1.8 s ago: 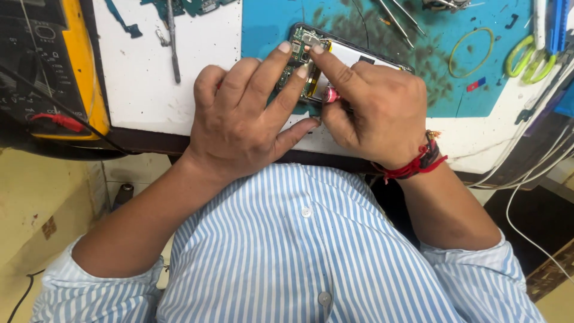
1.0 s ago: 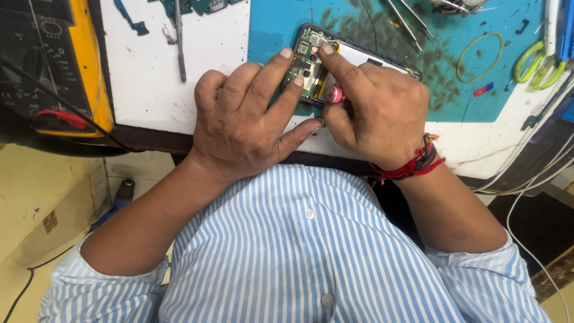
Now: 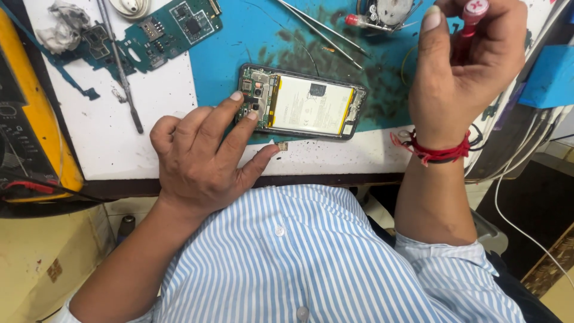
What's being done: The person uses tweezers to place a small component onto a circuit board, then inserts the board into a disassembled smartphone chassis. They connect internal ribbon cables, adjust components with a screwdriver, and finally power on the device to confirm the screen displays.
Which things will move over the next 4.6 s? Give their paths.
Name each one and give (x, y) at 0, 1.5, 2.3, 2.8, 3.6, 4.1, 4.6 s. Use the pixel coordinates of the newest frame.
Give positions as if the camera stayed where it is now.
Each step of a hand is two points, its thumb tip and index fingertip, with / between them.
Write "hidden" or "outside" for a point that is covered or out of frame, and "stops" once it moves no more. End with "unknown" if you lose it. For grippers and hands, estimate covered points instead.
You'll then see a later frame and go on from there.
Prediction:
red precision screwdriver: (466, 34) outside (426, 52) (427, 11) outside (402, 69) (397, 61)
round metal speaker magnet with screws stuck on: (387, 9) (387, 9) (387, 9) (387, 9) outside (424, 17) (412, 15)
right hand: (433, 21)/(453, 19) outside (380, 40)/(417, 17) (361, 19)/outside (474, 5)/outside (485, 17)/outside (463, 11)/(398, 1)

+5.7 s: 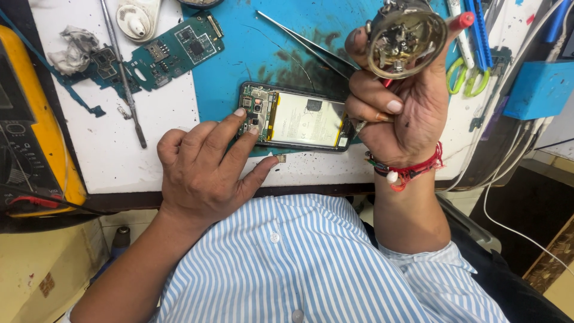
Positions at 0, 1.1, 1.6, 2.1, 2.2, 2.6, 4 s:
red precision screwdriver: (387, 83) (387, 89) (363, 137) (360, 141) (358, 144) (348, 176) (444, 72)
round metal speaker magnet with screws stuck on: (406, 40) (426, 33) (434, 66) (430, 73) (424, 78) (357, 109) (317, 58)
left hand: (274, 161)/(249, 131) (272, 160)/(247, 133) (271, 160)/(247, 131) (271, 161)/(249, 133) (279, 168)/(260, 138) (351, 164)/(367, 104) (329, 89)/(319, 51)
right hand: (449, 40)/(391, 44) (428, 45)/(402, 58) (443, 43)/(409, 86) (439, 44)/(403, 89) (435, 41)/(401, 91) (375, 66)/(335, 69) (489, 79)/(436, 70)

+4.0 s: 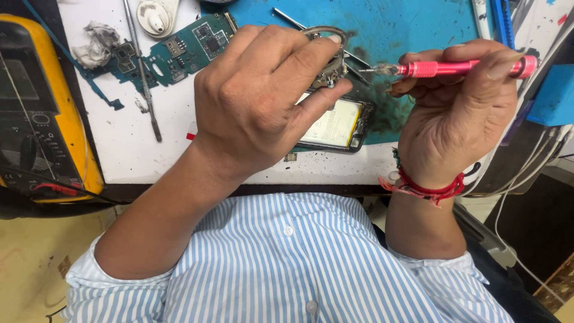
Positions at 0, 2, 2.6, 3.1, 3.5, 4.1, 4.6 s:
opened smartphone: (323, 121) (323, 121) (323, 121) (271, 128) (274, 155) (284, 191) (281, 199)
red precision screwdriver: (453, 68) (418, 73) (421, 55) stops
round metal speaker magnet with screws stuck on: (325, 56) (301, 17) (295, 7) stops
left hand: (336, 86)/(327, 47) (277, 45)/(276, 22) (241, 131)/(211, 96) (236, 127)/(206, 96) (263, 181)/(235, 90) (261, 208)/(283, 95) (257, 215)/(281, 112)
right hand: (502, 78)/(447, 69) (406, 69)/(409, 53) (273, 148)/(263, 89) (276, 144)/(264, 91) (274, 164)/(283, 106) (261, 196)/(290, 125) (261, 199)/(278, 119)

